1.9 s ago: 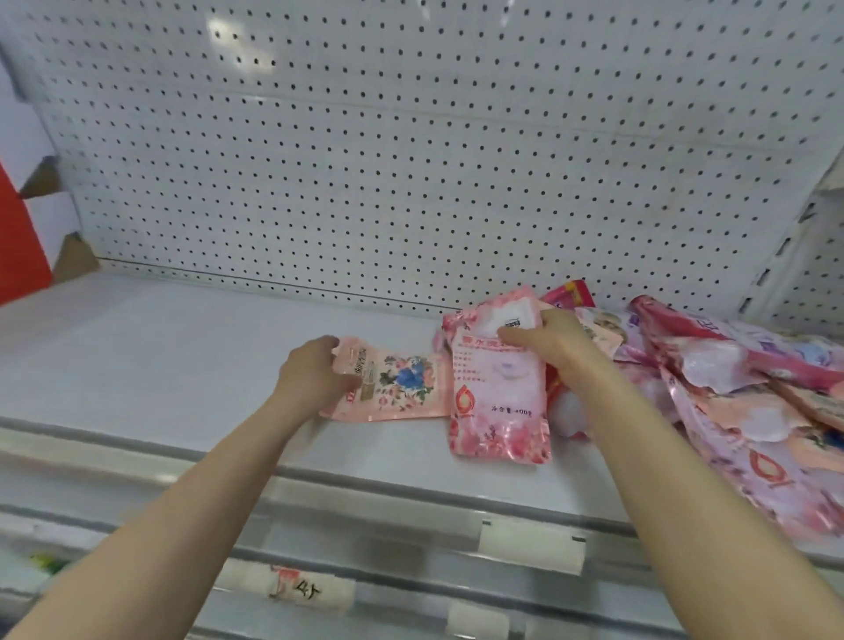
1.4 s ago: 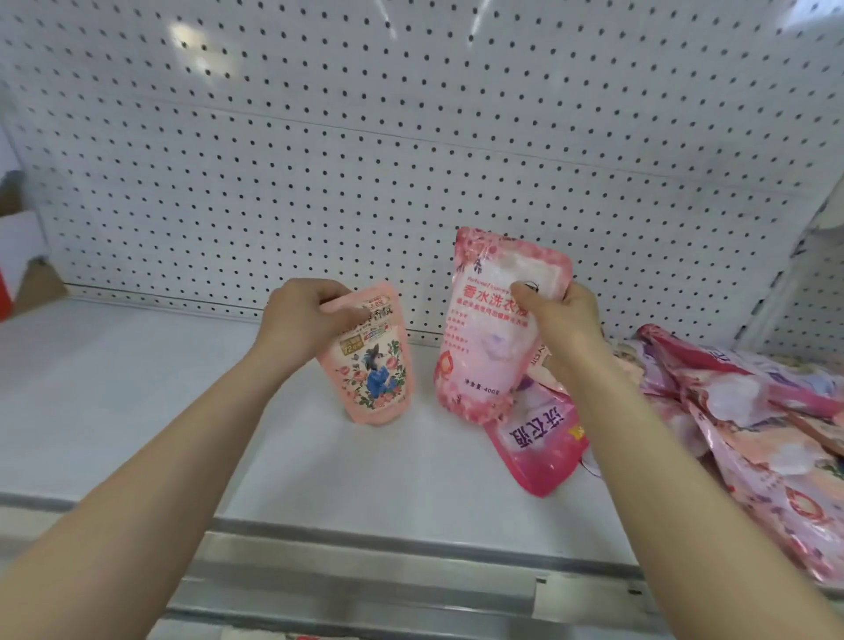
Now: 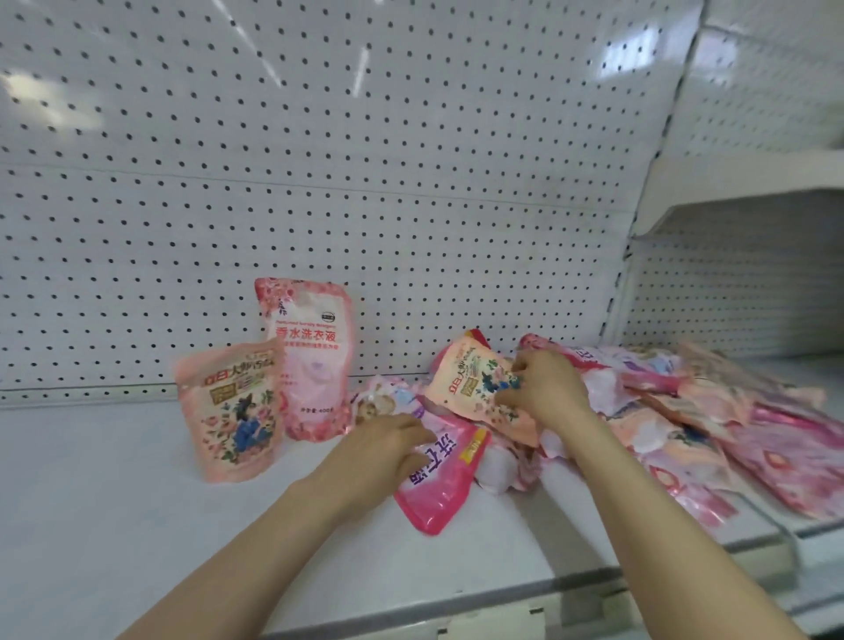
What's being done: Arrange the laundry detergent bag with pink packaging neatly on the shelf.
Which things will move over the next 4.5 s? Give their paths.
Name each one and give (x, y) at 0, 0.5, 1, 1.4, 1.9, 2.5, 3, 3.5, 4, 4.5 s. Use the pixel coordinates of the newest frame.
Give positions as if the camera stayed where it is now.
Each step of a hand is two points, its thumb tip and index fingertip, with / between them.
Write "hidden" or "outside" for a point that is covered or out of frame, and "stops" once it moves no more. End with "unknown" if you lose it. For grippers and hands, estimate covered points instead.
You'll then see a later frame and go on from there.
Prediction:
magenta detergent pouch: (433, 462) (434, 466) (432, 417) (347, 454) (252, 424) (280, 427) (284, 379) stops
small peach detergent pouch: (481, 388) (533, 400) (506, 400) (480, 396) (382, 377) (374, 393) stops
magenta detergent pouch: (636, 367) (636, 367) (636, 367) (636, 367) (636, 367) (636, 367) (636, 367) (630, 349) (616, 383) (678, 336)
light pink floral detergent pouch: (587, 376) (587, 376) (587, 376) (587, 376) (587, 376) (587, 376) (587, 376) (587, 376) (578, 375) (575, 345)
left hand: (429, 451)/(438, 432) (458, 435)/(453, 420) (388, 364)/(369, 387) (303, 403)/(287, 390) (210, 391)/(195, 397) (239, 419)/(167, 359) (521, 385)/(511, 354) (538, 382)/(503, 380) (563, 344)/(539, 358) (565, 325)/(540, 305)
right hand: (495, 398)/(515, 381) (543, 408)/(560, 369) (515, 379)/(533, 382) (462, 372)/(463, 363) (406, 370)/(400, 344) (452, 369)/(446, 356) (582, 374)/(574, 377) (696, 313)/(702, 350) (663, 389)/(660, 374) (739, 300)/(733, 303)

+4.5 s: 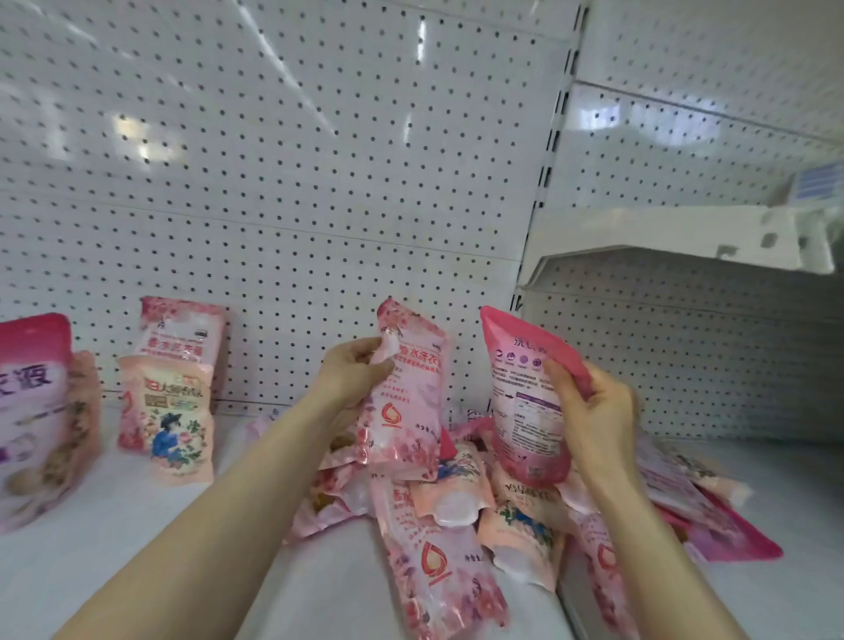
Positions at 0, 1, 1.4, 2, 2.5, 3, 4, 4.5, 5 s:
magenta detergent pouch: (530, 396) (199, 402) (169, 423) (189, 366) stops
light pink floral detergent pouch: (405, 392) outside outside (35, 449) (68, 365) stops
magenta detergent pouch: (366, 427) (366, 427) (366, 427) (366, 427) (366, 427) (379, 430) (321, 480) (250, 515) outside
small peach detergent pouch: (452, 484) (452, 484) (452, 484) (452, 484) (452, 484) (442, 486) (439, 490) (369, 406) (132, 479)
left hand: (391, 369)/(381, 346) outside outside outside (257, 462)/(274, 423) (368, 422)/(352, 424) (315, 455)/(286, 402) (215, 429)/(197, 411) outside
right hand: (546, 360)/(540, 363) (200, 360)/(203, 372) (119, 342)/(135, 312) (43, 349)/(62, 354) (421, 442)/(428, 448) (440, 473)/(434, 468) (404, 477)/(408, 415) (366, 355)/(368, 336) (198, 415)/(200, 406)

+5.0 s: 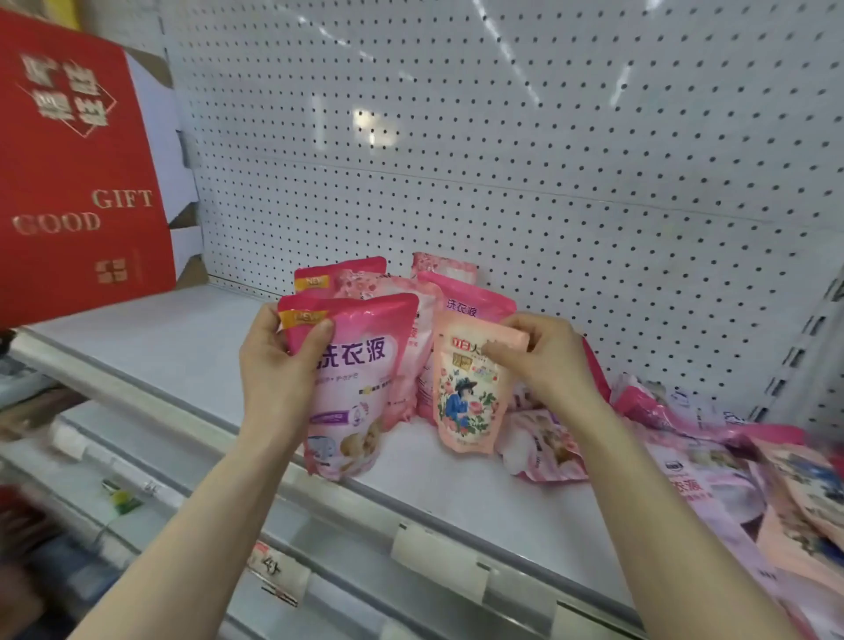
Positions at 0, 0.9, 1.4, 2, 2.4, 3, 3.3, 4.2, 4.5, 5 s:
magenta detergent pouch: (348, 383) (369, 376) stops
small peach detergent pouch: (472, 383) (434, 384) (545, 404) stops
magenta detergent pouch: (593, 369) (593, 369) (593, 369) (567, 359) (535, 342) (547, 332) stops
light pink floral detergent pouch: (705, 508) (705, 508) (705, 508) (705, 508) (705, 508) (705, 508) (702, 537) (751, 488) (776, 485) (665, 361)
light pink floral detergent pouch: hidden hidden (600, 423) (600, 423) (600, 423) (600, 423) (600, 423) (604, 444) (607, 435) (580, 439)
left hand: (329, 322)/(315, 306) (352, 320)/(353, 278) (505, 376)/(510, 347) (497, 386)/(501, 348) (500, 339)/(479, 302) (493, 361)/(508, 328) (558, 437)/(554, 425) (585, 414)/(573, 415) (596, 393)/(592, 377) (559, 396)/(556, 344)
right hand: (484, 349)/(488, 342) (477, 359)/(482, 349) (617, 353)/(609, 338) (585, 305)/(580, 308) (510, 283)/(503, 281) (596, 299)/(581, 288) (637, 436)/(638, 437) (801, 424)/(803, 425) (828, 398)/(822, 390) (695, 281)/(688, 282)

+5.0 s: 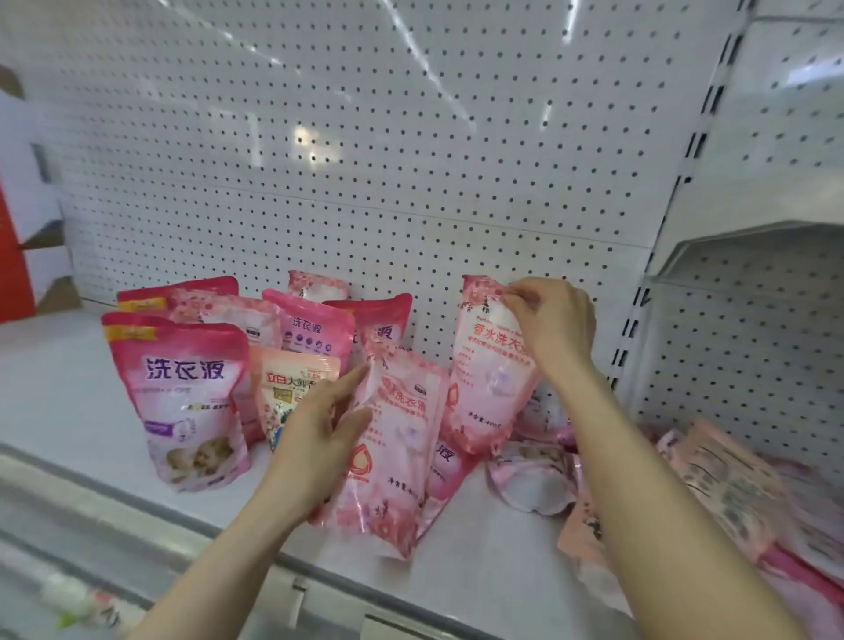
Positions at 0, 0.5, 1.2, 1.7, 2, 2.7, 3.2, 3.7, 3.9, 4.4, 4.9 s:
light pink floral detergent pouch: (491, 367) (449, 355) (461, 313) stops
light pink floral detergent pouch: (389, 449) (368, 509) (298, 498) (294, 466) (300, 468) (398, 410) (400, 408) (416, 392) stops
magenta detergent pouch: (446, 475) (446, 475) (397, 501) (393, 414) (407, 392) hidden hidden (466, 354) stops
small peach detergent pouch: (725, 488) (725, 488) (725, 488) (725, 488) (725, 488) (725, 488) (725, 488) (692, 483) (690, 501) (677, 501) (656, 416)
small peach detergent pouch: hidden hidden (621, 484) (621, 484) (621, 484) (621, 484) (621, 484) (621, 484) (634, 501) (599, 515) (536, 487)
left hand: (367, 408)/(368, 357) (347, 477)/(360, 411) (272, 456)/(275, 428) (265, 420)/(264, 403) (269, 418)/(267, 401) (303, 353)/(319, 302) (304, 381)/(334, 335) (509, 456)/(536, 411) (636, 556)/(647, 493) (612, 597)/(607, 534) (557, 511)/(514, 479)
right hand: (505, 293)/(502, 293) (471, 314)/(463, 291) (420, 430)/(443, 438) (423, 337)/(440, 337) (414, 341)/(429, 336) (405, 345)/(413, 356) (414, 337)/(424, 323) (691, 471)/(718, 459) (689, 487)/(702, 482) (724, 460)/(729, 457) (705, 356)/(709, 359)

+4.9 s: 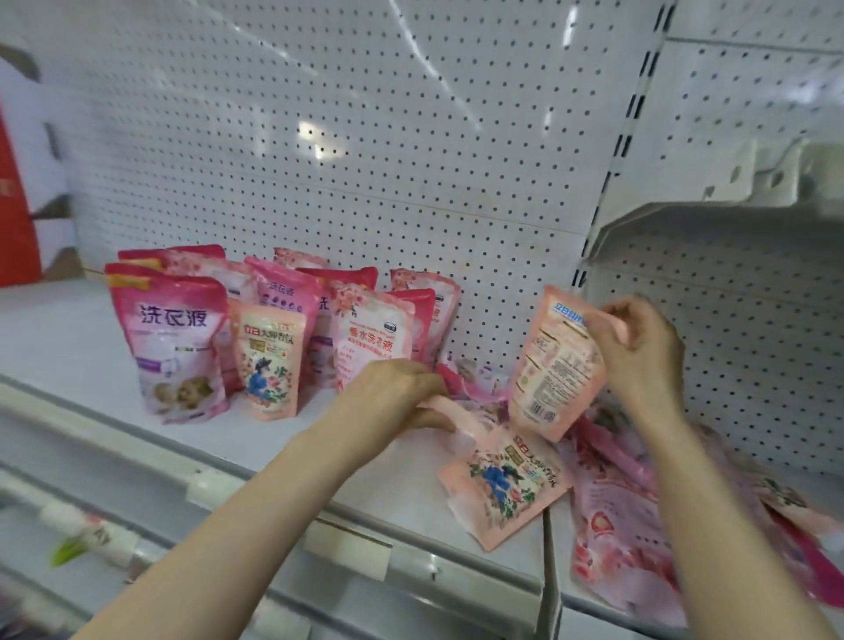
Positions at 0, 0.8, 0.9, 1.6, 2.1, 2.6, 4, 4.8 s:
small peach detergent pouch: (561, 366) (378, 395) (375, 394) (417, 382) stops
small peach detergent pouch: (455, 416) (304, 380) (302, 381) (297, 374) stops
small peach detergent pouch: (505, 483) (505, 483) (505, 483) (519, 481) (512, 459) (410, 432) (374, 423) (375, 425)
magenta detergent pouch: (472, 383) (472, 383) (472, 383) (472, 383) (472, 383) (496, 379) (432, 329) (432, 329)
left hand: (460, 425)/(436, 408) (297, 345)/(302, 339) (293, 345)/(299, 341) (517, 473)/(512, 441) (510, 466)/(503, 414) (403, 422)/(399, 399) (374, 400)/(362, 376) (369, 388)/(359, 370)
right hand: (594, 313)/(598, 316) (415, 357)/(413, 358) (413, 357)/(413, 357) (595, 494)/(600, 439) (613, 426)/(602, 413) (543, 376)/(532, 380) (461, 408)/(464, 415) (476, 375)/(485, 369)

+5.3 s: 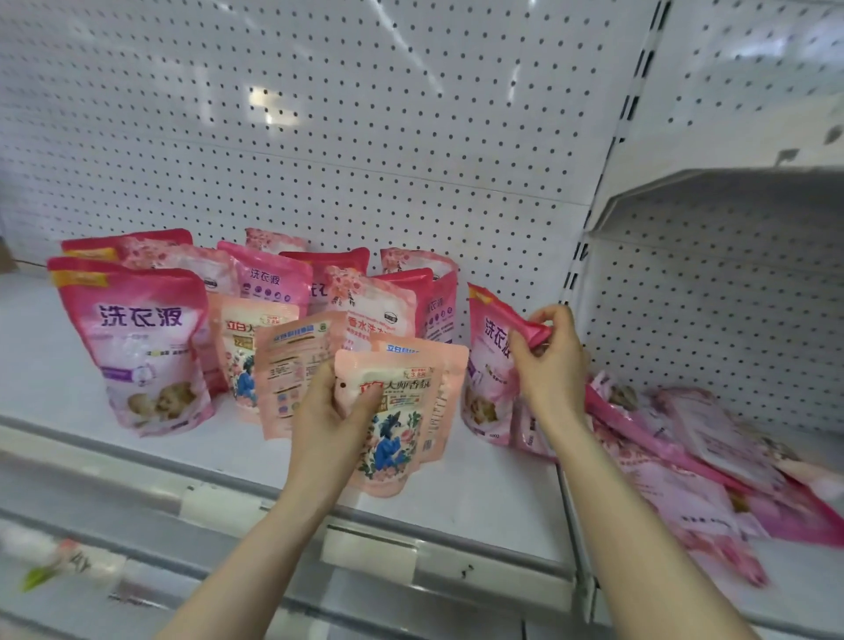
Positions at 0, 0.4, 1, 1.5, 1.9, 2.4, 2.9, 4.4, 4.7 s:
small peach detergent pouch: (385, 420) (392, 424) (402, 434) stops
magenta detergent pouch: (640, 425) (640, 425) (640, 425) (651, 414) (640, 407) (706, 374) (621, 438) (489, 426) (497, 431)
light pink floral detergent pouch: (712, 435) (712, 435) (712, 435) (743, 458) (813, 422) outside (782, 415) (502, 318) (502, 318)
left hand: (379, 389)/(369, 362) (380, 391)/(371, 329) (690, 518)/(677, 496) (759, 475)/(726, 460) (747, 490)/(736, 458) (703, 322)/(691, 343) (608, 350)/(615, 355) (437, 367)/(432, 310) (457, 379)/(467, 320)
right hand: (517, 333)/(530, 324) (538, 339)/(548, 325) (771, 501)/(744, 475) (809, 527)/(790, 495) outside outside outside (507, 348)/(510, 337) (671, 394)/(664, 362)

